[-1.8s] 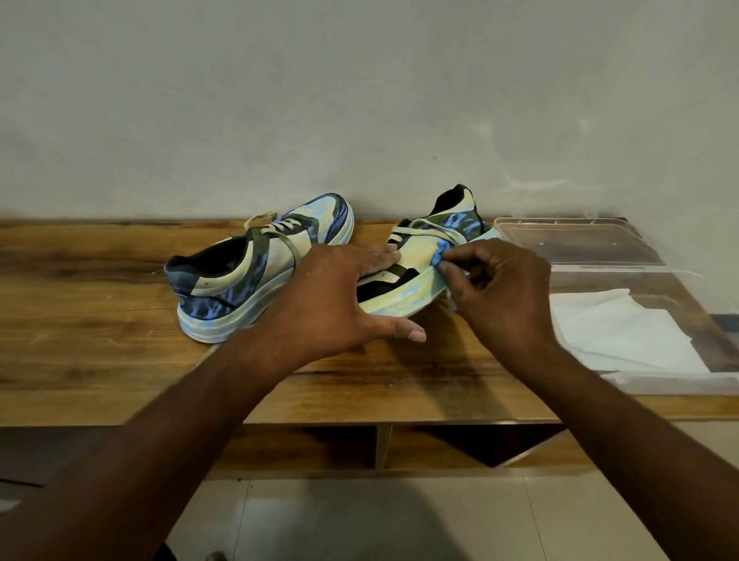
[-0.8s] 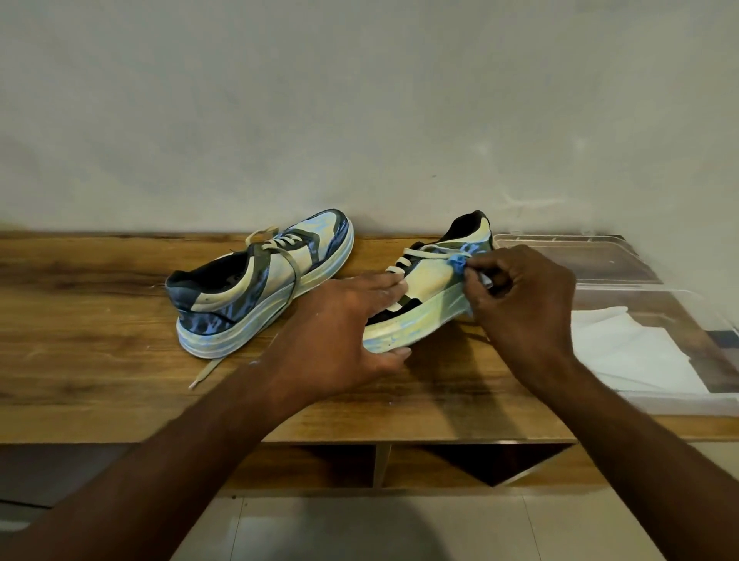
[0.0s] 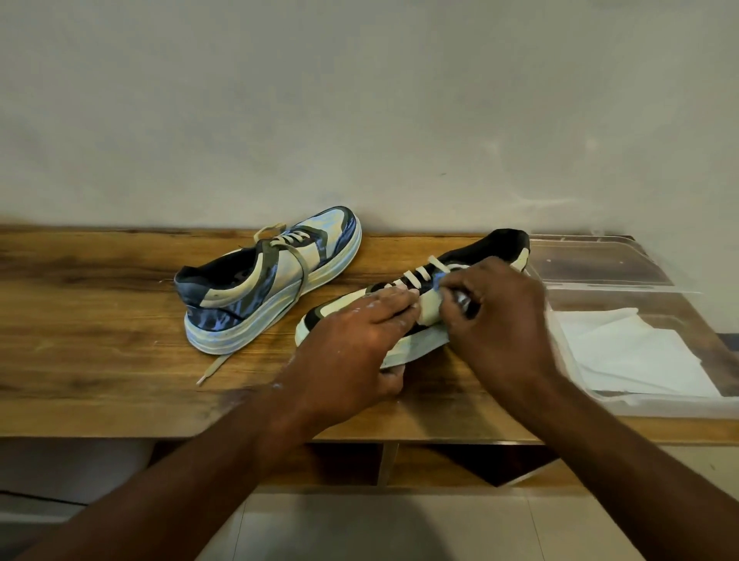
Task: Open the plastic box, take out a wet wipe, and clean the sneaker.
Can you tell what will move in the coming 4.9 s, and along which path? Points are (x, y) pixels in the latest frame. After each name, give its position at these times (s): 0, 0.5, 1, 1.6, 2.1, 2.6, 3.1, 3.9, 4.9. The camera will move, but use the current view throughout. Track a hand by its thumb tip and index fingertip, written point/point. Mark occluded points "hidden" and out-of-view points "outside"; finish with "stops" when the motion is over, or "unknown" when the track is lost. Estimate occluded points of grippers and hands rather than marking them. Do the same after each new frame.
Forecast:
cream, green and black sneaker: (420, 298) (419, 301) (419, 301) (422, 304) (415, 292) (412, 288) (408, 288) (395, 286) (397, 291)
blue-stained wet wipe: (443, 283) (434, 288) (440, 305) (452, 289) (442, 283) (520, 251) (415, 306) (442, 263) (497, 257)
left hand: (401, 374)/(415, 306) (401, 378)/(416, 309) (403, 380)/(417, 313) (403, 377)/(418, 313) (387, 355)/(397, 285) (380, 348)/(393, 280) (382, 350)/(393, 275) (412, 327)/(433, 230) (418, 341)/(438, 264)
right hand: (443, 296)/(436, 283) (436, 307)/(428, 296) (432, 306)/(423, 299) (467, 288)/(458, 293) (455, 301)/(449, 287) (532, 248)/(536, 231) (431, 315)/(426, 301) (442, 281)/(440, 264) (506, 255)/(502, 242)

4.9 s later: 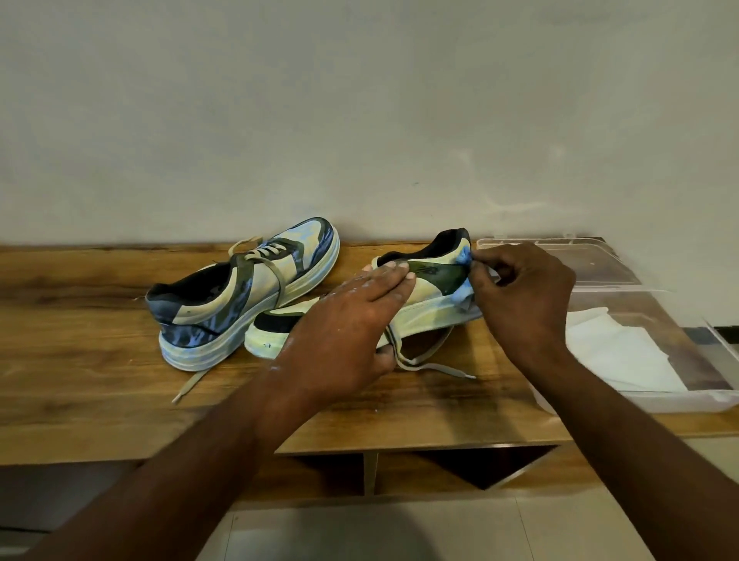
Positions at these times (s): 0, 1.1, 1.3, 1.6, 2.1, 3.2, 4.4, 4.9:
blue-stained wet wipe: (468, 264) (438, 281) (422, 281) (428, 281) (425, 278) (424, 270) (470, 268) (454, 287)
right hand: (476, 261)/(471, 249) (434, 294)/(433, 290) (421, 303)/(418, 295) (421, 299)/(418, 289) (420, 297)/(415, 287) (429, 276)/(427, 262) (476, 254)/(480, 243) (457, 276)/(455, 269)

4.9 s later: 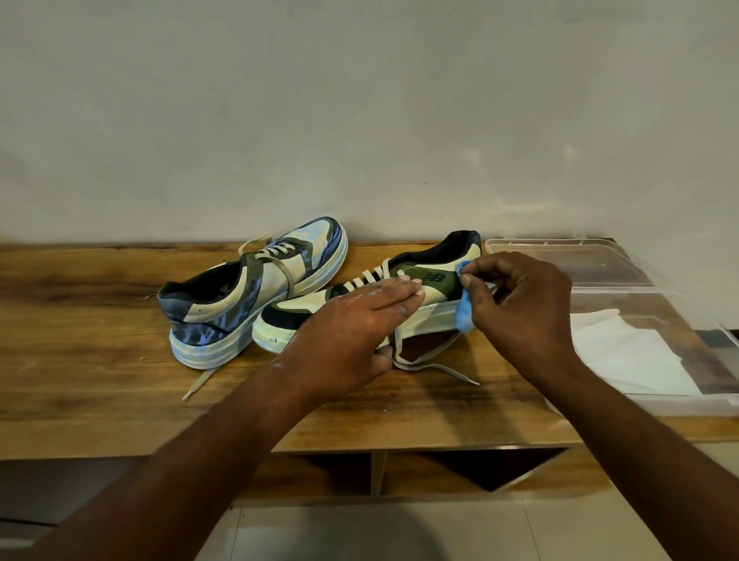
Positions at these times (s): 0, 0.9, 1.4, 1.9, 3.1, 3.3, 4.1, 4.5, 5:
cream, green and black sneaker: (374, 297) (387, 300) (393, 311) (420, 331) (431, 322) (430, 322) (430, 320) (425, 311) (422, 306)
blue-stained wet wipe: (464, 287) (508, 300) (510, 319) (534, 398) (512, 346) (497, 369) (500, 328) (435, 366) (432, 356)
left hand: (390, 350)/(422, 287) (377, 339)/(423, 308) (380, 359)/(353, 304) (381, 338)/(372, 280) (487, 348)/(432, 320) (488, 346)/(429, 313) (483, 359)/(430, 310) (454, 376)/(419, 307) (436, 369)/(406, 303)
right hand: (468, 276)/(465, 269) (507, 290)/(511, 276) (520, 311)/(497, 285) (526, 385)/(531, 384) (502, 363)/(506, 348) (489, 394)/(491, 380) (512, 342)/(517, 330) (456, 391)/(448, 369) (449, 383)/(445, 364)

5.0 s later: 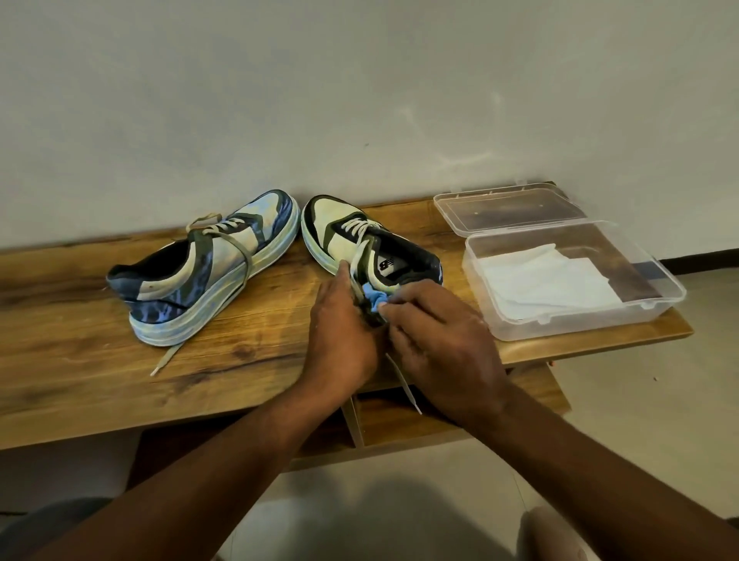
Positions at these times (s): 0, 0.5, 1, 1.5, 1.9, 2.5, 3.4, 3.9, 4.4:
blue-stained wet wipe: (376, 298) (439, 274) (411, 275) (375, 270) (371, 302) (382, 271) (356, 302) (369, 301) (363, 313)
left hand: (389, 316)/(355, 259) (414, 318)/(362, 254) (387, 332)/(351, 245) (391, 336)/(332, 243) (387, 332)/(347, 250) (386, 331)/(346, 249) (379, 321)/(348, 249) stops
right hand: (394, 320)/(388, 304) (446, 279)/(443, 264) (418, 284)/(420, 266) (380, 290)/(379, 272) (378, 313)/(376, 305) (392, 295)/(392, 286) (376, 318)/(368, 300) (386, 303)/(389, 292) (376, 331)/(368, 318)

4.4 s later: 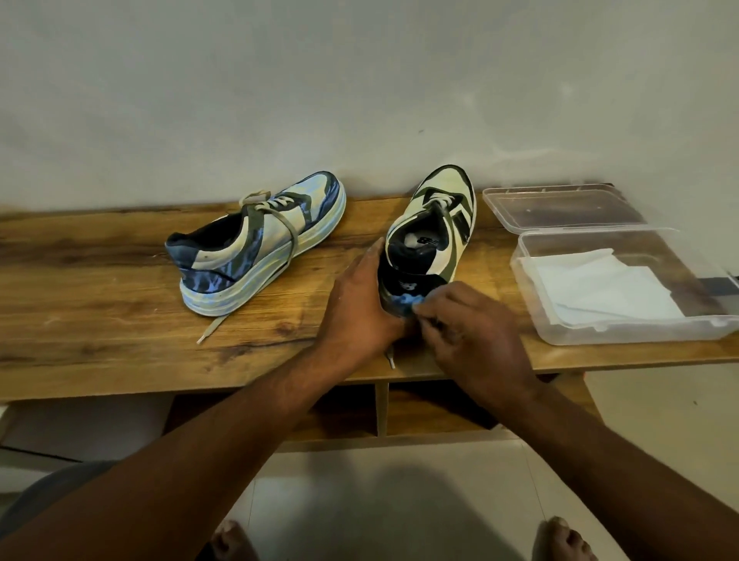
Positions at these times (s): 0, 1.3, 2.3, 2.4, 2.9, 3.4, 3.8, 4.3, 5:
cream, green and black sneaker: (426, 238) (430, 234) (423, 233) (413, 234) (402, 244) (411, 245) (400, 234) (367, 240) (362, 238)
blue-stained wet wipe: (410, 302) (400, 289) (444, 277) (442, 275) (405, 286) (395, 289) (346, 291) (387, 258) (367, 257)
left hand: (430, 314)/(399, 237) (402, 305)/(388, 230) (429, 296)/(384, 240) (417, 298)/(377, 243) (388, 308)/(353, 262) (379, 325)/(338, 245) (358, 307)/(336, 266) (355, 318)/(319, 276) (353, 297)/(340, 242)
right hand: (422, 321)/(415, 307) (412, 319)/(406, 305) (465, 276)/(464, 259) (463, 274)/(462, 256) (415, 284)/(413, 261) (404, 279)/(399, 265) (358, 297)/(350, 278) (397, 250)/(392, 232) (376, 259)/(371, 240)

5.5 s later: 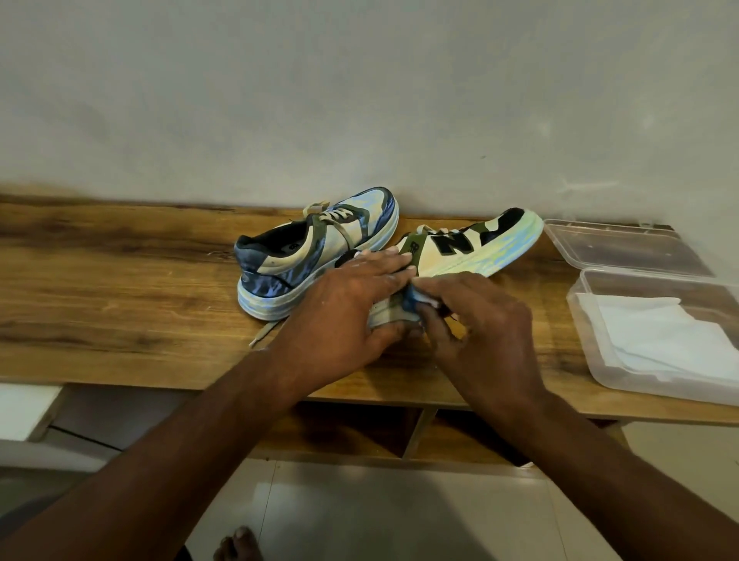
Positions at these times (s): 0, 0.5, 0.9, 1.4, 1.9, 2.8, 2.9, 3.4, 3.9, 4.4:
cream, green and black sneaker: (433, 263) (432, 263) (430, 262) (427, 260) (427, 258) (428, 257) (429, 257) (433, 257) (439, 263) (434, 284)
blue-stained wet wipe: (416, 297) (402, 306) (415, 287) (410, 287) (404, 286) (403, 287) (400, 290) (410, 285) (399, 293) (495, 261)
left hand: (412, 328)/(412, 264) (411, 321)/(410, 261) (415, 322)/(408, 261) (413, 320)/(406, 259) (412, 319)/(405, 258) (410, 320)/(407, 258) (406, 321)/(407, 257) (414, 322)/(410, 255) (399, 324)/(411, 263) (373, 336)/(391, 274)
right hand: (426, 308)/(422, 281) (417, 313)/(414, 290) (426, 294)/(426, 270) (423, 295)/(421, 271) (418, 292)/(415, 269) (415, 301)/(410, 275) (414, 303)/(405, 276) (424, 295)/(413, 268) (411, 310)/(400, 277) (502, 274)/(503, 241)

